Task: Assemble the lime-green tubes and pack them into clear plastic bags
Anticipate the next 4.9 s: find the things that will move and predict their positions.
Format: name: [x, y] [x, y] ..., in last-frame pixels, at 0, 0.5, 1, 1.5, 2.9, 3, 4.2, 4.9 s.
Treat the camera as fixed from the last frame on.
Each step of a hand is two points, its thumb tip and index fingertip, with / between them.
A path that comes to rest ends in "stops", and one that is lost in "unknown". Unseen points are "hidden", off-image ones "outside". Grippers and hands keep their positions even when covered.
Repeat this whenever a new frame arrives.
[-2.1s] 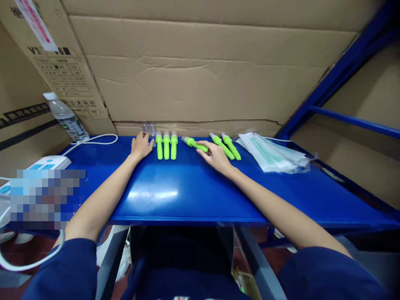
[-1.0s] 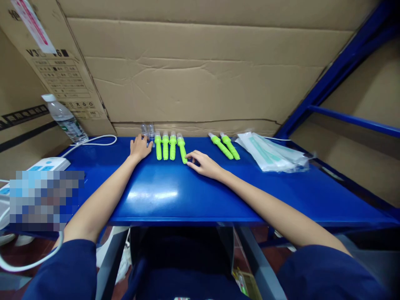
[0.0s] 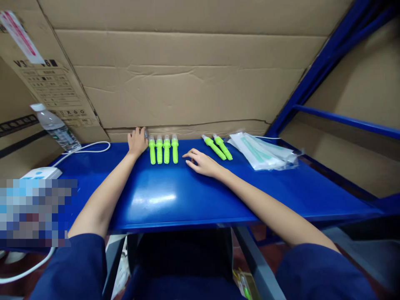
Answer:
lime-green tube: [214, 148] [214, 148] [208, 143] [209, 143] [200, 149] [200, 150] [183, 156] [178, 149]
clear plastic cap: [146, 134] [146, 134] [145, 141] [145, 142] [146, 149] [146, 151] [171, 157] [162, 151]
left hand: [146, 139]/[145, 129] [147, 135]/[145, 130] [146, 142]/[144, 136] [148, 145]/[146, 139] [148, 154]/[148, 146] [148, 155]/[146, 147] [176, 160]/[175, 154] [172, 156]/[167, 146]
right hand: [186, 163]/[182, 159] [187, 162]/[183, 160] [200, 147]/[197, 143] [207, 146]/[211, 132] [198, 153]/[196, 144] [198, 153]/[196, 144] [184, 161]/[181, 151] [187, 152]/[188, 142]

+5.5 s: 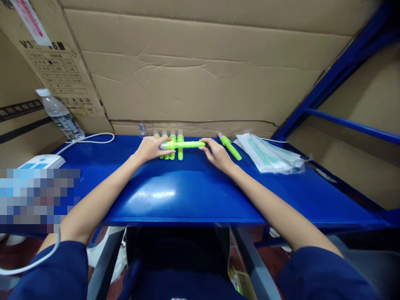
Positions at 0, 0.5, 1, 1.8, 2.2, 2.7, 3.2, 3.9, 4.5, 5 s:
left hand: [174, 152]/[169, 141] [175, 150]/[171, 140] [177, 154]/[171, 144] [171, 143]/[167, 151] [176, 156]/[168, 148] [174, 149]/[164, 149] [175, 148]/[165, 148] [175, 153]/[167, 139] [169, 151]/[169, 143] [169, 151]/[169, 145]
right hand: [201, 146]/[198, 144] [206, 139]/[204, 143] [204, 142]/[205, 144] [198, 147]/[197, 143] [199, 147]/[205, 156] [195, 151]/[197, 141] [198, 152]/[198, 152] [194, 152]/[195, 144] [200, 150]/[197, 147] [199, 148]/[199, 153]

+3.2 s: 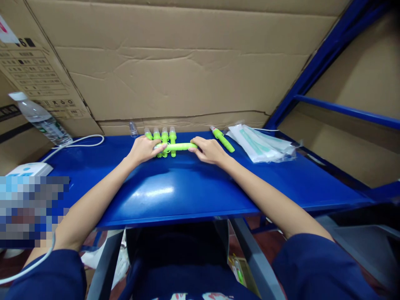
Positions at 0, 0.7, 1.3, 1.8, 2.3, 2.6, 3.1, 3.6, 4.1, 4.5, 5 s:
lime-green tube: [176, 148] [173, 144] [176, 145] [177, 146] [172, 148] [173, 143] [192, 133] [192, 137] [186, 142] [181, 143] [178, 141]
clear plastic cap: [158, 148] [157, 144] [159, 146] [161, 147] [158, 145] [158, 140] [182, 127] [182, 132] stops
clear plastic cap: [133, 129] [133, 129] [133, 129] [133, 129] [133, 129] [133, 129] [133, 129] [133, 129] [135, 130] [136, 137] [137, 139]
left hand: [166, 146]/[157, 146] [167, 150]/[158, 137] [161, 149]/[160, 142] [161, 150]/[161, 143] [156, 146]/[158, 141] [159, 144]/[160, 132] [138, 137]/[134, 130] [140, 134]/[136, 129] [137, 138]/[138, 130] [136, 144]/[139, 135] [135, 142]/[137, 134]
right hand: [189, 148]/[190, 148] [186, 149]/[186, 140] [191, 145]/[189, 143] [191, 144]/[191, 149] [182, 153]/[186, 153] [188, 146]/[190, 150] [202, 137]/[203, 147] [198, 144]/[200, 147] [183, 156]/[186, 145] [182, 158]/[182, 150] [189, 148]/[188, 144]

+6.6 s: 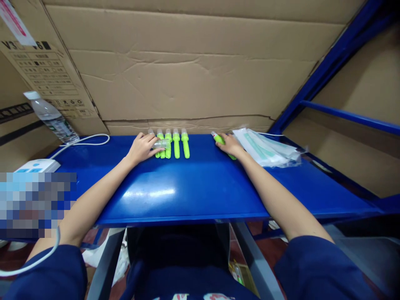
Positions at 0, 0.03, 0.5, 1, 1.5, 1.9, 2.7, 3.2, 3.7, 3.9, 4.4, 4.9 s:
lime-green tube: [223, 143] [222, 143] [201, 144] [189, 149] [190, 151] [188, 151] [179, 144] [180, 144] [179, 145] [181, 145] [177, 147] [178, 148]
clear plastic cap: [162, 144] [162, 144] [164, 142] [173, 148] [175, 151] [173, 151] [160, 144] [161, 145] [160, 147] stops
left hand: [164, 148]/[159, 142] [164, 148]/[159, 142] [164, 146]/[162, 138] [175, 153]/[172, 143] [183, 158]/[176, 145] [182, 156]/[172, 148] [170, 148]/[159, 142] [169, 149]/[159, 144] [167, 151]/[156, 147] stops
right hand: [216, 143]/[218, 134] [216, 143]/[218, 134] [202, 147]/[195, 137] [190, 153]/[181, 140] [186, 154]/[181, 136] [185, 154]/[181, 138] [197, 147]/[194, 144] [198, 139]/[198, 147] [195, 145]/[194, 143] [197, 144]/[197, 145] [193, 143]/[194, 149] [193, 151]/[191, 148]

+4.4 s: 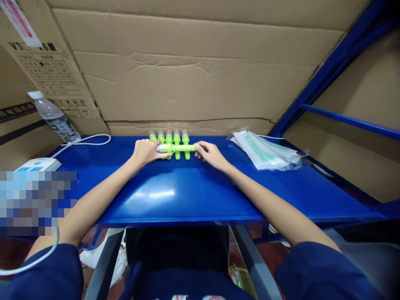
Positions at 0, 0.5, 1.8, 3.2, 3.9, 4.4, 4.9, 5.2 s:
lime-green tube: [178, 148] [177, 149] [179, 151] hidden [196, 147] [199, 149] stops
clear plastic cap: [161, 148] [161, 149] [160, 150] hidden [193, 135] [203, 136] stops
clear plastic bag: hidden hidden hidden hidden hidden [258, 146] [244, 139] [211, 143]
left hand: [170, 153]/[156, 148] [169, 155]/[157, 148] [169, 156]/[157, 149] [153, 140]/[156, 122] [154, 142]/[158, 129] [155, 143]/[157, 131] [155, 143]/[158, 132] [168, 149]/[168, 134]
right hand: [194, 145]/[195, 151] [194, 153]/[192, 150] [191, 154]/[187, 149] unknown

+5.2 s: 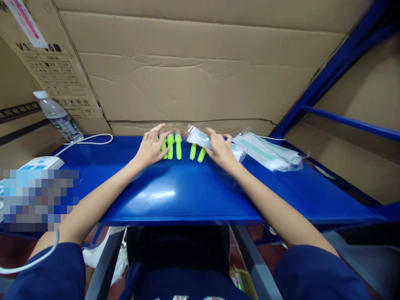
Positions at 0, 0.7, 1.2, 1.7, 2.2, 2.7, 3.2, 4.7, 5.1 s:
lime-green tube: [202, 153] [202, 153] [202, 148] [196, 153] [192, 154] [194, 156] [191, 145] [191, 148] [186, 147]
clear plastic cap: [205, 136] [205, 136] [206, 137] [206, 146] [205, 149] [207, 153] [209, 146] [205, 150] [201, 146]
clear plastic bag: [212, 143] [165, 145] [162, 148] [153, 152] [152, 154] [150, 156] [142, 154] [162, 146] [160, 149]
left hand: [170, 148]/[170, 134] [156, 153]/[154, 143] [167, 153]/[170, 139] [172, 155]/[170, 145] [174, 159]/[174, 141] [174, 157]/[172, 142] [172, 153]/[170, 137] [180, 147]/[188, 142] [178, 148]/[185, 141]
right hand: [208, 147]/[206, 129] [211, 140]/[208, 132] [206, 151]/[200, 145] [205, 148]/[201, 140] [203, 157]/[197, 145] [200, 158]/[197, 152] [197, 149]/[197, 142] [201, 154]/[196, 143] [200, 151]/[199, 146]

